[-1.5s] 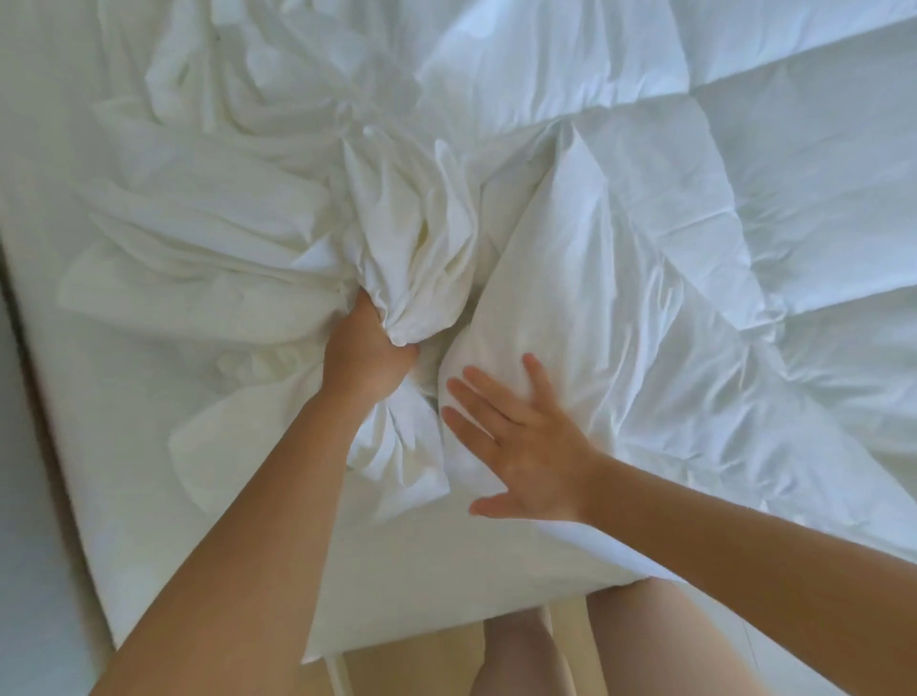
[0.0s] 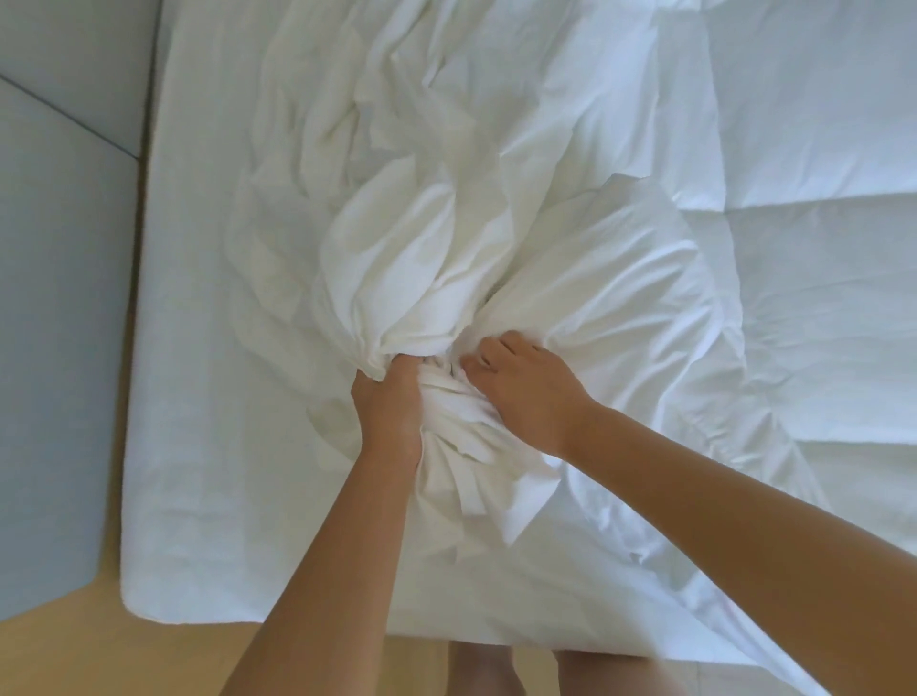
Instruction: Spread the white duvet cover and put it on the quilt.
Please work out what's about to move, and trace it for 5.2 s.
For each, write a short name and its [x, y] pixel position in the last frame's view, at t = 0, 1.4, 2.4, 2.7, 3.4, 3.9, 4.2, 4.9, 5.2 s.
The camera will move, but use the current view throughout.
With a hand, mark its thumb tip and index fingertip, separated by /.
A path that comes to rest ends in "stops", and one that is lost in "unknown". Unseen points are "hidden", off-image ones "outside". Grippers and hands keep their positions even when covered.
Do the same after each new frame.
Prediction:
white duvet cover: [401, 230] [377, 258] [368, 281] [370, 283] [388, 275] [339, 275] [352, 282] [379, 281] [381, 281]
white padded quilt: [774, 287] [739, 353] [686, 390] [686, 395] [727, 393] [704, 398] [709, 405] [735, 397] [735, 402]
left hand: [420, 339]/[400, 321] [459, 353]/[468, 382] [430, 362]/[444, 380] [438, 349]/[434, 364] [425, 331]/[423, 358] [348, 329]/[322, 384] [379, 337]/[358, 394] [434, 363]/[431, 382] [445, 358]/[440, 377]
right hand: [492, 382]/[464, 356] [440, 354]/[463, 359] [450, 378]/[436, 359] [450, 384]/[432, 374] [452, 367]/[461, 345] [412, 405]/[431, 373] [448, 411]/[437, 393] [453, 412]/[450, 388] [453, 408]/[443, 391]

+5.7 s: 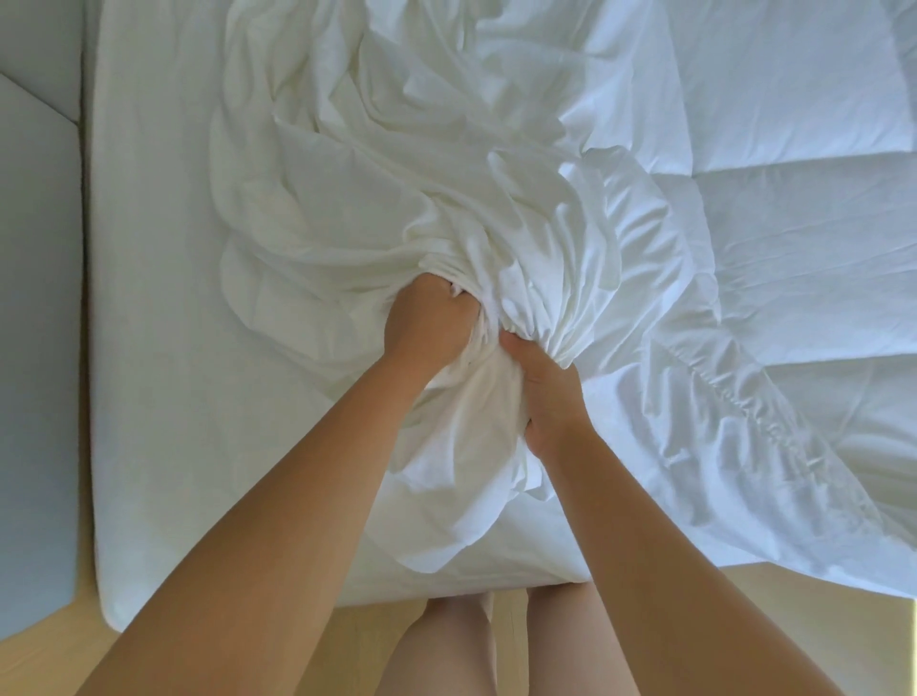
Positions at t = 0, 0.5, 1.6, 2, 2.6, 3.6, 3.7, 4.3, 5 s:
white duvet cover: [423, 222] [443, 228] [507, 337] [497, 331] [475, 361] [473, 295] [470, 301] [461, 321] [569, 182]
white padded quilt: [788, 287] [816, 277] [851, 319] [849, 311] [849, 311] [849, 311] [849, 311] [815, 324] outside
left hand: [456, 293]/[443, 313] [442, 389]/[407, 438] [503, 649]/[501, 677] [512, 511]/[511, 507] [482, 513]/[476, 514] [427, 370]/[415, 415] [458, 399]/[416, 466] [433, 521]/[429, 528] [574, 176]/[584, 188]
right hand: [498, 334]/[509, 323] [565, 318]/[590, 309] [645, 430]/[664, 405] [493, 459]/[540, 443] [578, 380]/[591, 432] [545, 331]/[576, 370] [555, 321]/[579, 363] [492, 418]/[522, 439] [660, 176]/[613, 219]

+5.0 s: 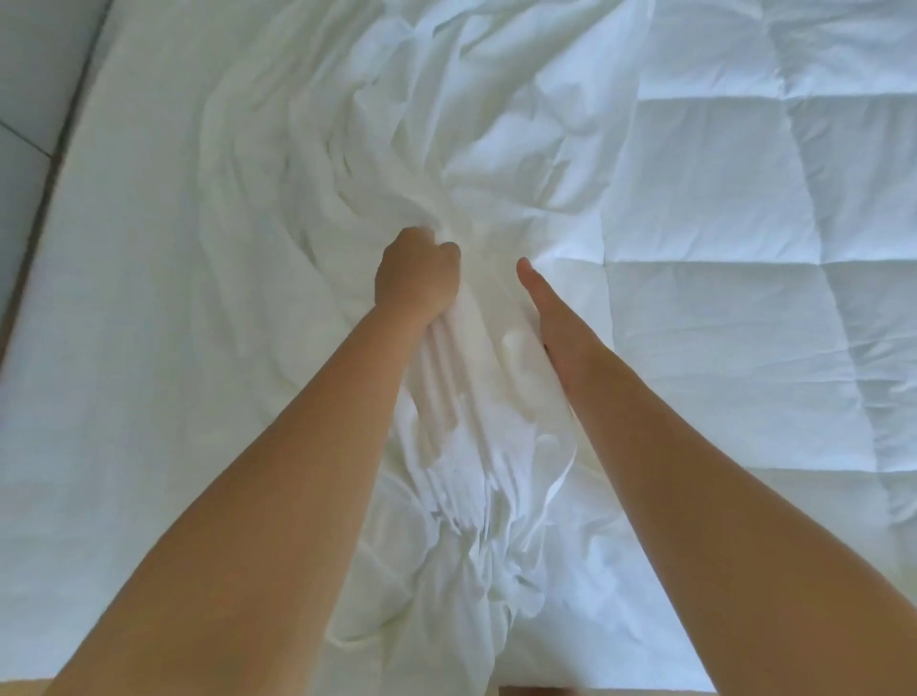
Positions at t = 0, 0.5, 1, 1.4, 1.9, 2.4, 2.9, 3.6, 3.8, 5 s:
white duvet cover: [430, 258] [427, 223] [457, 180] [472, 199] [475, 194] [481, 154] [592, 158] [463, 313] [429, 337] [326, 427]
white padded quilt: [767, 316] [767, 316] [767, 316] [767, 316] [767, 316] [767, 316] [767, 316] [767, 316] [767, 316] [799, 448]
left hand: [438, 253]/[446, 266] [468, 219]/[438, 273] [568, 214]/[583, 222] [434, 221]/[394, 239] [479, 113]/[481, 121] [483, 112]/[506, 123] [705, 216]/[692, 235] [401, 501]/[317, 457] [381, 476]/[308, 433] [239, 446]/[187, 431]
right hand: [514, 263]/[480, 298] [514, 243]/[507, 255] [566, 212]/[535, 228] [614, 228]/[627, 221] [447, 272]/[500, 221] [429, 182]/[433, 185] [609, 247]/[635, 237] [527, 424]/[489, 413] [493, 495]/[460, 455] [448, 575]/[429, 533]

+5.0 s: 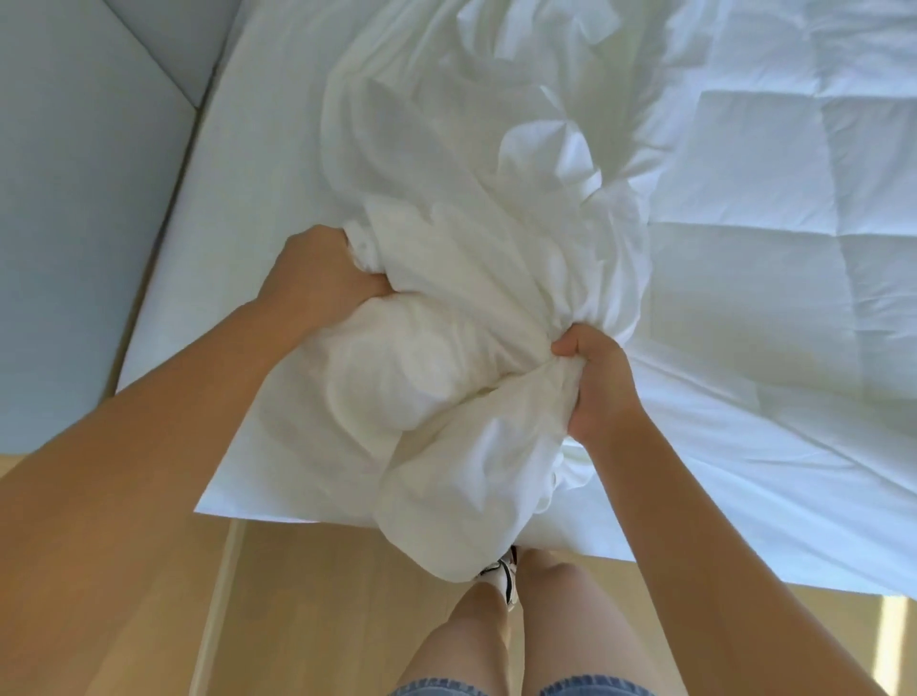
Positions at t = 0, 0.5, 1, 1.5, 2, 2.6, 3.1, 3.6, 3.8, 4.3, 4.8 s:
white duvet cover: [473, 265] [542, 342] [576, 349] [750, 366] [783, 372] outside outside outside outside outside outside
white padded quilt: [788, 301] [875, 376] outside outside outside outside outside stops
left hand: [408, 281]/[371, 272] [386, 415]/[342, 405] [608, 424]/[612, 388] [611, 430]/[622, 379] [829, 465]/[836, 434] [796, 330]/[785, 302] outside outside outside outside outside
right hand: [549, 357]/[535, 338] [691, 507]/[692, 495] [673, 480]/[662, 450] outside outside outside outside outside outside outside outside

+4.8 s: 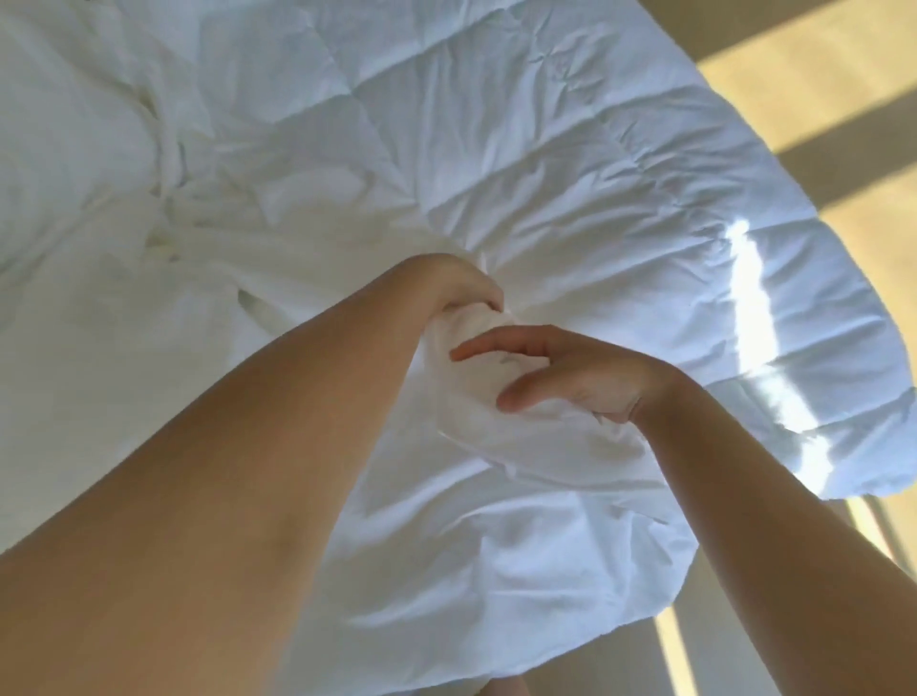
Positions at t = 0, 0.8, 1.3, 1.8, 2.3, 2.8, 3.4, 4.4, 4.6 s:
white duvet cover: [315, 301] [232, 411] [26, 460] outside outside outside outside outside outside
left hand: [507, 314]/[480, 334] [258, 294]/[269, 297] outside/[27, 556] outside outside outside outside outside outside
right hand: [505, 404]/[452, 360] [324, 391]/[333, 353] outside [55, 541]/[69, 482] [68, 435]/[83, 375] outside outside outside outside

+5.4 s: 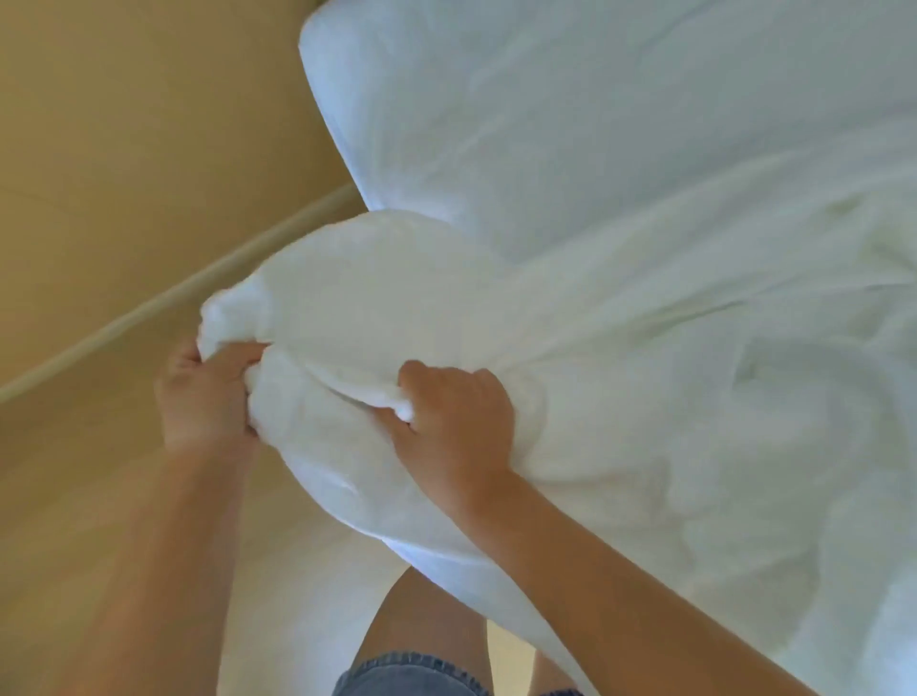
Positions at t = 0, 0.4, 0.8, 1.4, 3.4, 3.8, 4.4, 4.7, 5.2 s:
white duvet cover: [645, 416] [587, 396] [606, 372] [673, 382] [733, 513] [696, 489] [680, 515] [647, 511] [683, 540]
left hand: [269, 352]/[260, 336] [334, 394]/[333, 412] [406, 383]/[403, 390] [483, 407]/[478, 418] unknown
right hand: [381, 421]/[414, 412] [466, 390]/[472, 397] [466, 377]/[480, 361] [551, 430]/[568, 362] [539, 585]/[498, 515] [600, 573]/[621, 571] [569, 674]/[615, 676] [548, 623]/[551, 609] [600, 510]/[585, 477]

